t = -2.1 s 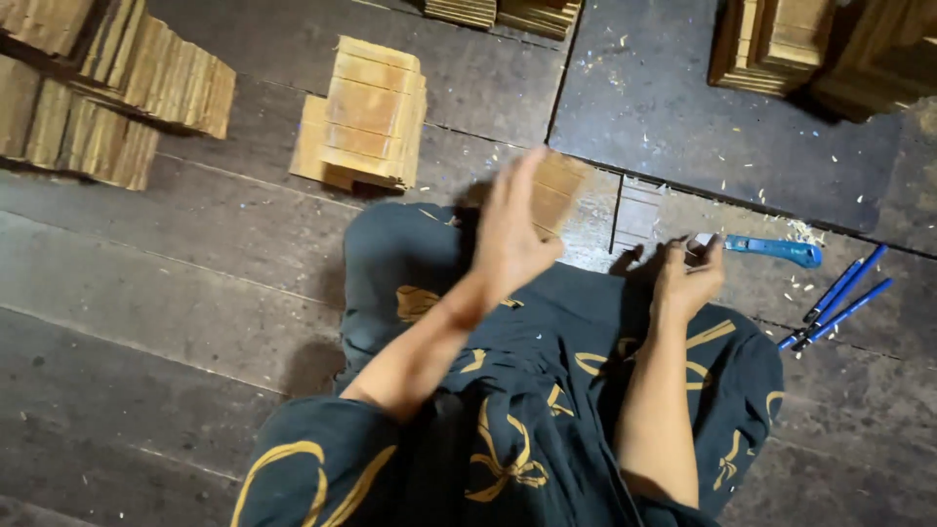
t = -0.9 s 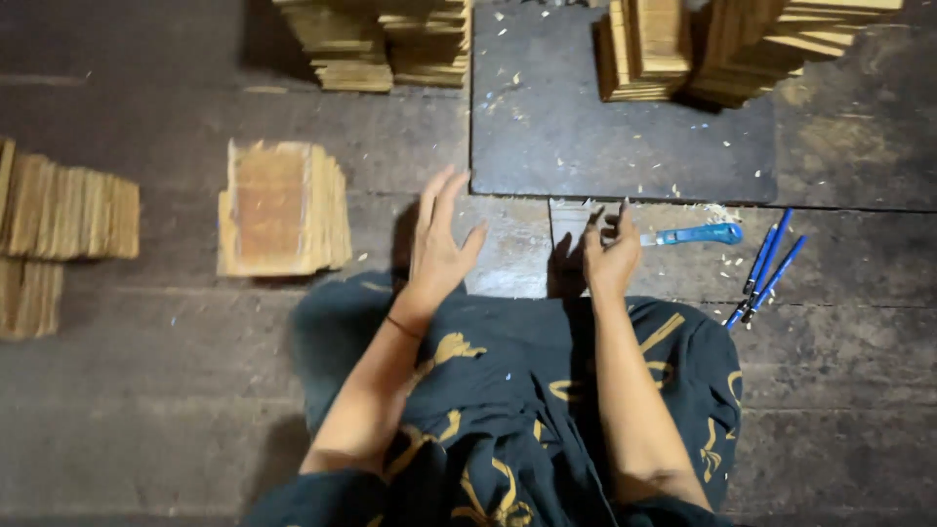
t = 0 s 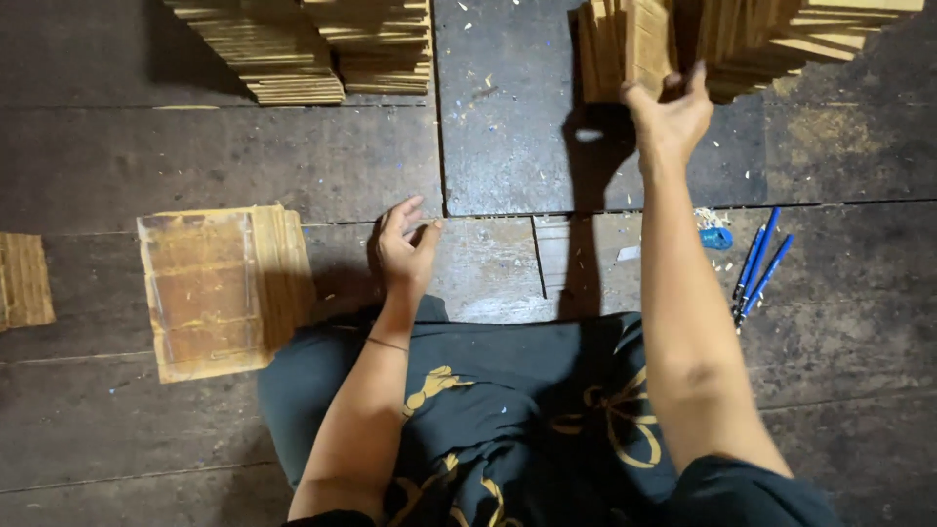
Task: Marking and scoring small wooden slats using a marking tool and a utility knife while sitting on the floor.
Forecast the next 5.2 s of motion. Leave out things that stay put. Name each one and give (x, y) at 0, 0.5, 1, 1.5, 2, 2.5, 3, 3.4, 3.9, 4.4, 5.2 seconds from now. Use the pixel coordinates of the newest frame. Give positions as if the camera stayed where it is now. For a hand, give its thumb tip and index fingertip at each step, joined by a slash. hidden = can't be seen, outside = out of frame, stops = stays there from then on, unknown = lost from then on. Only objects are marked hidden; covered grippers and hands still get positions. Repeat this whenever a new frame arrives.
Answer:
tan wooden slat: (649, 44) (498, 253) (479, 262) (481, 258) stops
grey notched template: (562, 256) (562, 256) (562, 256) (562, 256) (564, 250) (486, 257) stops
short blue pencil: (700, 69) (541, 258) (520, 268) (589, 245) (589, 250) (518, 251) (517, 263) (514, 258) (509, 259) (507, 258) (519, 235)
left hand: (436, 222)/(422, 199) (442, 230)/(430, 207) (446, 237)/(441, 210) (477, 295)/(467, 215) (481, 309)/(486, 229) (450, 247)/(447, 237) (459, 257)/(459, 241) (461, 255)/(460, 237) (460, 254)/(459, 237) (460, 254)/(457, 237) (491, 291)/(489, 248)
right hand: (631, 81)/(707, 59) (489, 295)/(539, 253) (481, 314)/(517, 270) (533, 282)/(584, 249) (537, 280)/(589, 253) (469, 288)/(516, 253) (497, 296)/(518, 267) (494, 292)/(513, 264) (493, 290)/(512, 262) (492, 290)/(510, 263) (525, 244)/(525, 232)

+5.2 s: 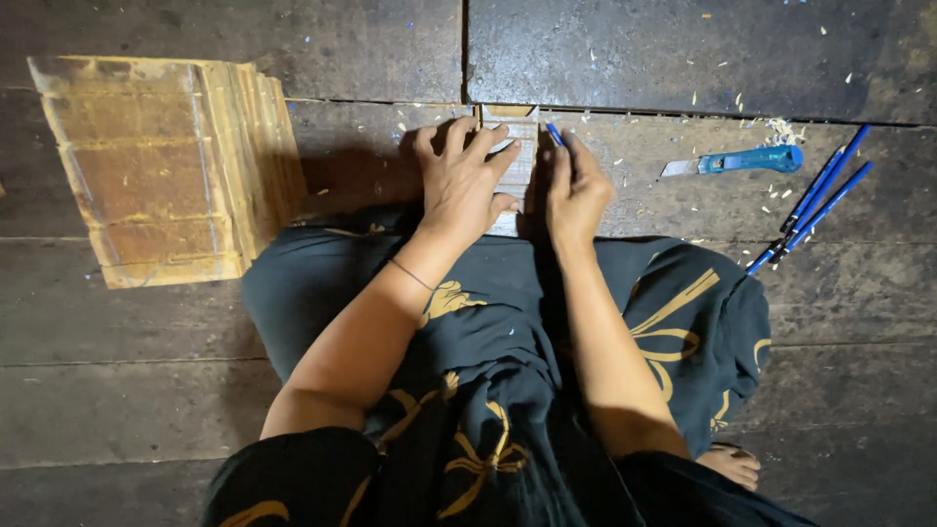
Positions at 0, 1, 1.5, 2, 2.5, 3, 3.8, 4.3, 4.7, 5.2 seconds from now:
short blue pencil: (555, 136) (558, 146) (543, 131) (524, 223) (479, 163) (488, 130) (482, 142) (518, 149) (549, 155) (491, 99)
left hand: (514, 204)/(517, 150) (512, 202)/(517, 151) (512, 204)/(517, 148) (511, 181)/(515, 152) (510, 148)/outside (504, 146)/outside (512, 145)/outside (511, 149)/outside (504, 138)/(441, 19) (495, 136)/(435, 3)
right hand: (561, 149)/(564, 133) (569, 159)/(561, 147) (553, 146)/(546, 141) (544, 258)/(537, 221) (494, 212)/(483, 175) (478, 163)/(472, 159) (484, 184)/(479, 157) (495, 262)/(491, 228) (568, 167)/(561, 156) (508, 105)/(500, 98)

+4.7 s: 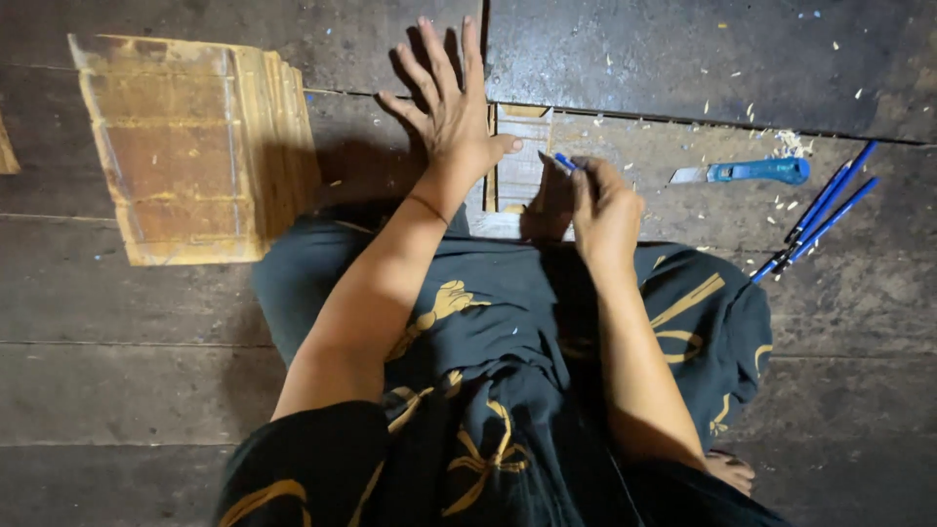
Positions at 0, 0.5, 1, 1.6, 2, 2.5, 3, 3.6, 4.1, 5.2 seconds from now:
short blue pencil: (564, 161) (510, 104) hidden hidden hidden hidden (538, 196) (506, 207) (512, 209) (518, 203)
left hand: (519, 143)/(465, 25) (510, 140)/(459, 8) (480, 138)/(467, 0) (501, 142)/(467, 4) (495, 143)/(466, 6) (489, 141)/(467, 6) (510, 141)/(469, 19) (516, 143)/(477, 42) (515, 142)/(478, 40) (514, 143)/(485, 47)
right hand: (582, 173)/(575, 163) (526, 111)/(518, 103) (531, 107)/(520, 110) (547, 113)/(527, 96) (559, 115)/(543, 105) (564, 122)/(553, 115) (556, 220)/(547, 197) (522, 226)/(514, 208) (533, 233)/(522, 212) (528, 221)/(527, 210)

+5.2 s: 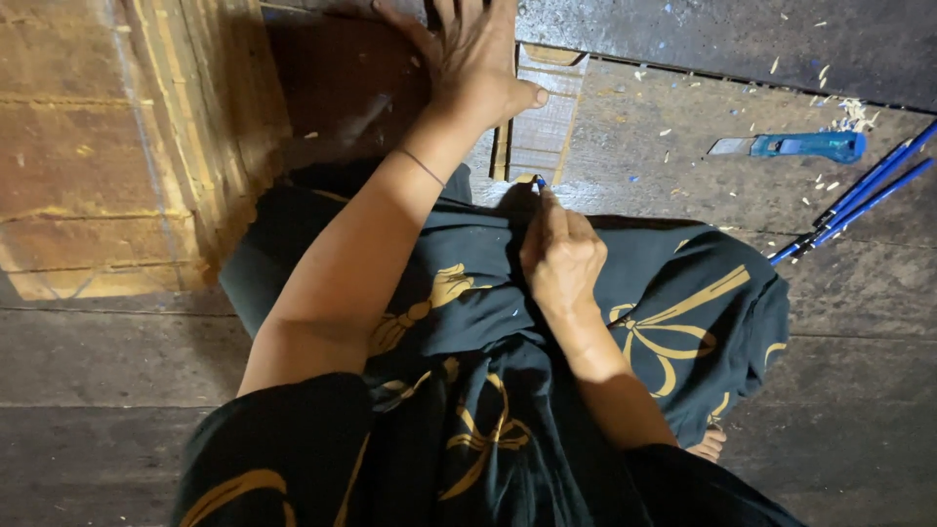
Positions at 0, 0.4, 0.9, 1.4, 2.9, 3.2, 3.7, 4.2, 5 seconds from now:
tan wooden slat: (539, 114) (539, 114) (539, 114) (546, 117) (65, 150) stops
tan wooden slat: hidden hidden hidden hidden outside outside outside (602, 155) (569, 128)
grey notched template: (543, 117) (543, 117) (581, 127) (648, 123) (655, 137) stops
short blue pencil: (539, 183) (542, 210) (649, 146) (701, 163) (715, 176) (894, 11) outside (675, 184) (710, 148)
left hand: (538, 99)/outside (544, 105)/outside (528, 61)/outside (591, 172)/(563, 100) (405, 365)/(229, 425) (524, 154)/(507, 72) (525, 99)/(513, 31) (550, 131)/(550, 72) (531, 209)/(579, 102)
right hand: (549, 206)/(549, 193) (555, 231)/(543, 210) (553, 185)/(646, 140) (606, 170)/(696, 156) (615, 177)/(711, 171) (745, 43)/(887, 1) outside (553, 207)/(664, 183) (611, 174)/(690, 144)

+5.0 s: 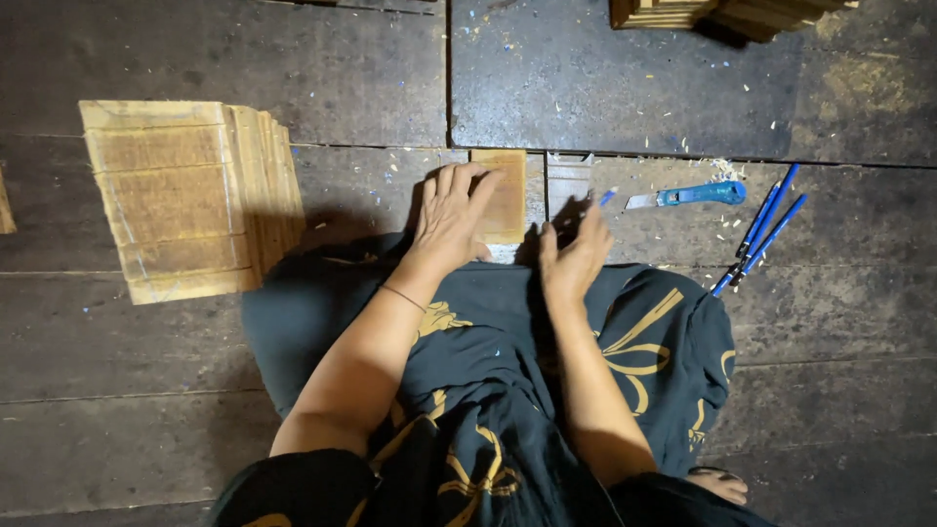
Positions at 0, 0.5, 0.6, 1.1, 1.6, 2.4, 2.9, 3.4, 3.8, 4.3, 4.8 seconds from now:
grey notched template: (570, 193) (558, 195) (533, 198) (500, 199) stops
short blue pencil: (606, 198) (600, 200) (579, 200) (548, 212) (540, 204) (549, 205) (559, 196) (535, 164) (538, 167) (541, 170) (519, 176)
left hand: (486, 259)/(500, 175) (482, 252)/(490, 185) (489, 258)/(489, 184) (471, 203)/(472, 178) (477, 203)/(477, 174) (505, 244)/(503, 184) (500, 241)/(508, 193) stops
right hand: (545, 229)/(590, 196) (530, 229)/(592, 199) (510, 235)/(571, 201) (509, 246)/(542, 215) (509, 233)/(532, 206) (557, 220)/(560, 199) (561, 210)/(562, 197) (541, 175)/(537, 164) (546, 222)/(540, 228) (552, 178)/(545, 169) (548, 207)/(540, 209)

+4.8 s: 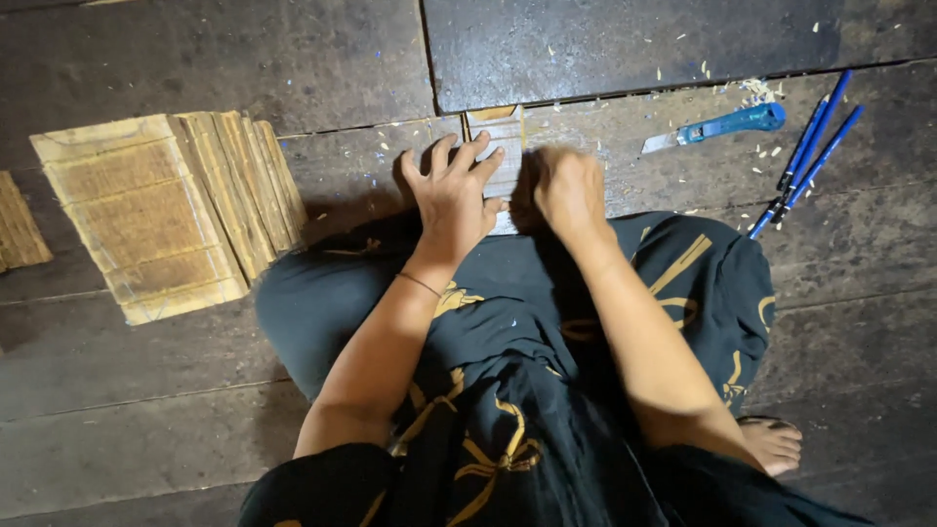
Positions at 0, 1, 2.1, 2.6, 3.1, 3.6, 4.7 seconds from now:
short blue pencil: (509, 137) (467, 156) (479, 220) (473, 138) (480, 211) hidden hidden
left hand: (498, 206)/(501, 158) (489, 148)/(509, 3) (491, 150)/outside (478, 131)/outside (490, 145)/(511, 1) (486, 154)/(444, 26) (461, 146)/(410, 38)
right hand: (548, 166)/(539, 170) (479, 196)/(471, 162) (497, 258)/(488, 218) (466, 163)/(464, 151) (487, 251)/(486, 213) (511, 261)/(507, 240) (496, 116)/(493, 132)

